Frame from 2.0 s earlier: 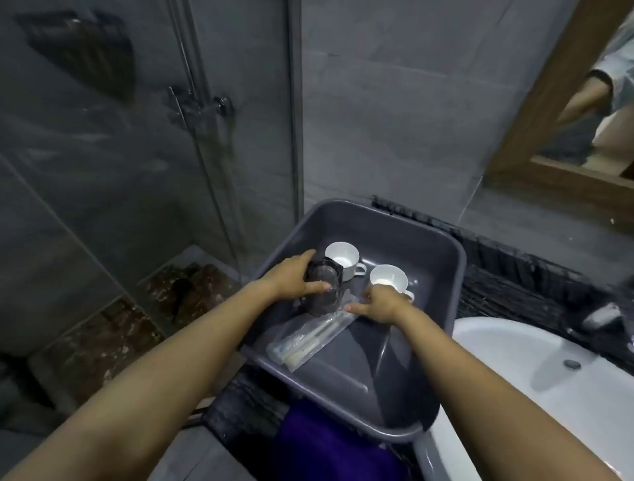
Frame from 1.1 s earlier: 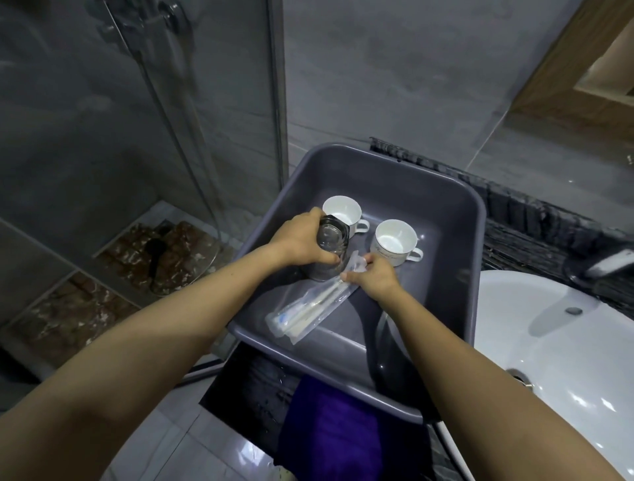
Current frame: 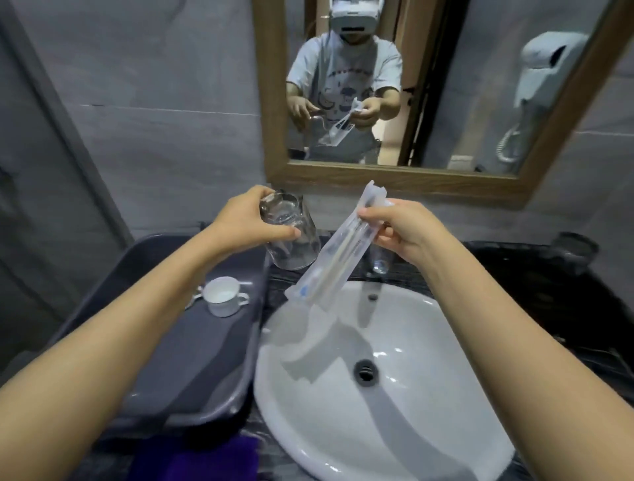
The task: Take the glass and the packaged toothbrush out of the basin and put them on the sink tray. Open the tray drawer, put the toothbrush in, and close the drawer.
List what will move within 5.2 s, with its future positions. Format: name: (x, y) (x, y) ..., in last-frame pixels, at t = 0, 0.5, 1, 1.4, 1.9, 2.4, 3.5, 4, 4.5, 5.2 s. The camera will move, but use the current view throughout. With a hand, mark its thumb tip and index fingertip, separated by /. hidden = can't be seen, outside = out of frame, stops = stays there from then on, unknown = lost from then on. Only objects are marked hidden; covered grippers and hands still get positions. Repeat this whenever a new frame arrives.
clear drinking glass: (289, 231) (451, 246) (497, 244) (509, 246) (514, 250) (514, 248) stops
packaged toothbrush: (337, 250) (549, 267) (612, 286) (605, 287) (603, 296) (608, 290) (605, 230) (523, 258) (539, 294) (547, 311)
dark tray drawer: hidden (570, 334) (570, 334) (570, 334) (570, 334) (570, 334) (570, 334) (570, 334) (572, 333) (607, 377)
left hand: (301, 232)/(281, 198) (479, 251)/(446, 216) (521, 245)/(493, 219) (530, 249)/(505, 225) (534, 256)/(511, 230) (534, 258)/(505, 228) (590, 235)/(590, 247) (514, 261)/(521, 270) (532, 295)/(540, 303) (540, 310)/(544, 314)
right hand: (356, 215)/(358, 208) (539, 227)/(540, 217) (617, 255)/(610, 250) (613, 262)/(607, 261) (613, 270)/(607, 269) (616, 267)/(612, 265) (615, 195)/(600, 203) (565, 323)/(574, 333) (556, 340)/(566, 345) (603, 399)/(615, 405)

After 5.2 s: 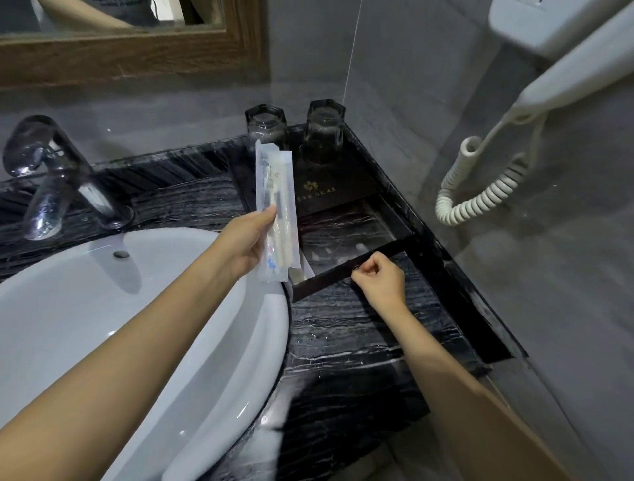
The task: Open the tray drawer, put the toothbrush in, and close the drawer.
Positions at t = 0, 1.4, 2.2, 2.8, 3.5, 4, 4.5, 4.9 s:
packaged toothbrush: (276, 212) (304, 224) (259, 215) (251, 215) (290, 198) (303, 196) (322, 201) (375, 243)
small white toiletry packet: hidden (323, 244) (361, 252) (323, 246) (341, 242) stops
left hand: (280, 210)/(287, 213) (317, 210)/(320, 219) (263, 218)/(269, 210) (257, 217)/(262, 211) (293, 199)/(299, 196) (305, 191)/(315, 180) (319, 192)/(325, 188) (300, 192)/(292, 178)
right hand: (356, 273)/(363, 275) (324, 238)/(329, 239) (364, 255)/(366, 253) (334, 256)/(339, 255) (307, 233)/(311, 235) (338, 206)/(337, 209) (343, 218)/(338, 217) (384, 244)/(383, 244)

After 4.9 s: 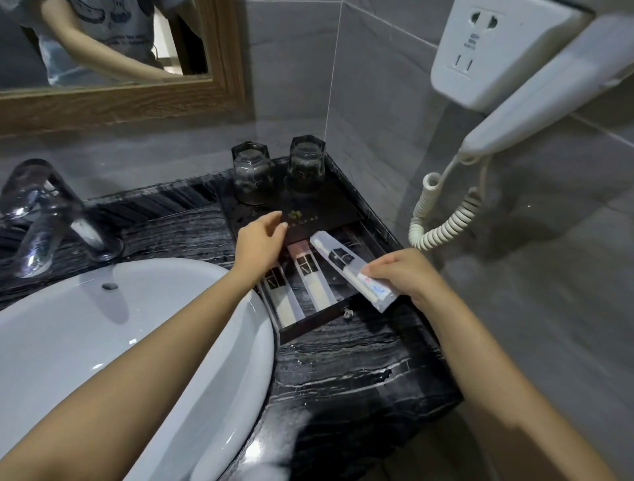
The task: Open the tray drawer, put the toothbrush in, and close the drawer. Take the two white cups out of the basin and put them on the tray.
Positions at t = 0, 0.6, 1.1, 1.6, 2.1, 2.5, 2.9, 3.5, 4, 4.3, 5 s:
packaged toothbrush: (354, 270) (342, 263) (342, 264) (340, 259) (340, 259) (340, 259) hidden hidden hidden hidden hidden
dark tray drawer: (336, 288) (336, 288) (336, 288) (336, 286) (333, 276) (319, 250) (307, 245) stops
left hand: (283, 222)/(276, 209) (295, 255)/(284, 223) (295, 257)/(284, 224) (287, 254)/(280, 224) (291, 252)/(281, 225) (291, 250)/(281, 225) (296, 257)/(281, 225) (296, 262)/(281, 225) (191, 323)/(190, 296) (66, 389)/(78, 369) outside
right hand: (363, 270)/(363, 270) (352, 263)/(353, 266) (355, 272)/(355, 275) (349, 307)/(356, 306) (342, 296)/(345, 296) (319, 261)/(322, 262) (309, 250)/(313, 253) (303, 250)/(315, 246) (223, 311)/(243, 281) (103, 373)/(130, 341) outside

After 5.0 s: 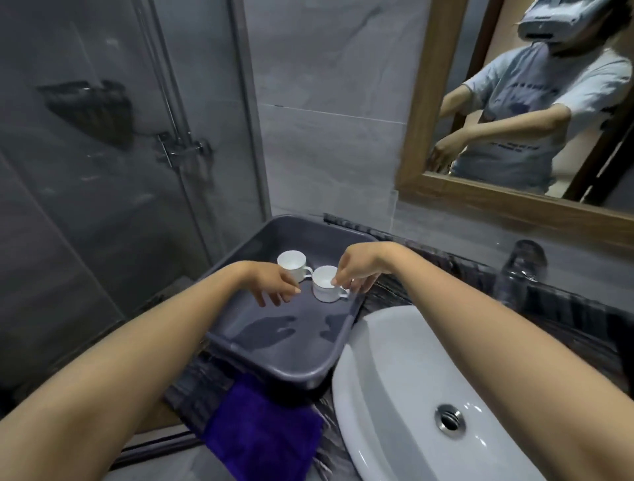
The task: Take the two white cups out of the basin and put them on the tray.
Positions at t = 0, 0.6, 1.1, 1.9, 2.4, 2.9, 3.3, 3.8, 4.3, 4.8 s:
white cup: (292, 265) (292, 265) (294, 265) (324, 238) (461, 273) (621, 357) (632, 363) outside outside outside
white cup: (328, 283) (328, 283) (320, 278) (364, 237) (554, 278) outside outside outside stops
left hand: (299, 291)/(297, 291) (292, 284)/(283, 279) (301, 276)/(291, 254) (333, 249)/(325, 227) (487, 295)/(463, 252) outside outside outside outside outside
right hand: (331, 283)/(340, 285) (323, 301)/(345, 290) (337, 296)/(334, 295) (389, 243)/(387, 252) (594, 293)/(585, 298) outside outside outside outside outside

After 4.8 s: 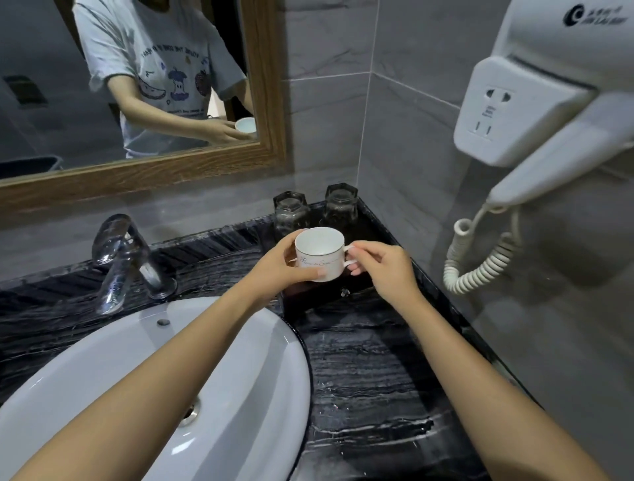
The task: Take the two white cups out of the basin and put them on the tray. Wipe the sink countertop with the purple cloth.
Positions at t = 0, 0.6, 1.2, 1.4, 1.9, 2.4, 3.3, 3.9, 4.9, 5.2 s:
white cup: (320, 254) (341, 244) (356, 233) (349, 239) (353, 241) (349, 237) stops
left hand: (329, 277)/(319, 234) (337, 266)/(316, 234) (313, 317)/(289, 293) (313, 320)/(288, 293) (314, 321)/(289, 291) (312, 319)/(292, 279) (171, 412)/(168, 395) outside outside outside
right hand: (354, 250)/(347, 246) (375, 237)/(363, 237) (384, 230)/(374, 231) (376, 233)/(366, 234) (376, 236)/(369, 233) (368, 254)/(382, 243) (213, 403)/(239, 377) outside outside outside

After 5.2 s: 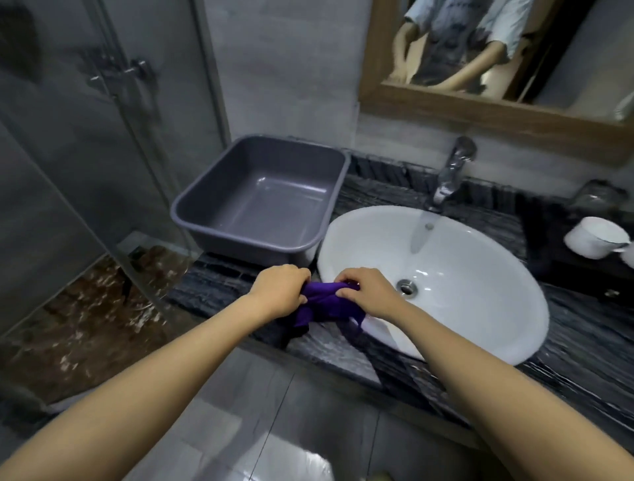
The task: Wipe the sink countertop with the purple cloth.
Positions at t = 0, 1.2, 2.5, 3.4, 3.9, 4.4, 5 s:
purple cloth: (325, 303) outside outside (581, 296) (590, 331) (598, 357) (608, 383)
left hand: (308, 294)/(304, 278) outside (560, 300)/(540, 275) (568, 301)/(540, 276) (571, 363)/(545, 324) (538, 375)/(528, 339) (535, 378)/(529, 343)
right hand: (339, 292)/(336, 290) outside outside (574, 313)/(557, 295) (586, 347)/(561, 329) (594, 370)/(567, 350) (608, 401)/(581, 375)

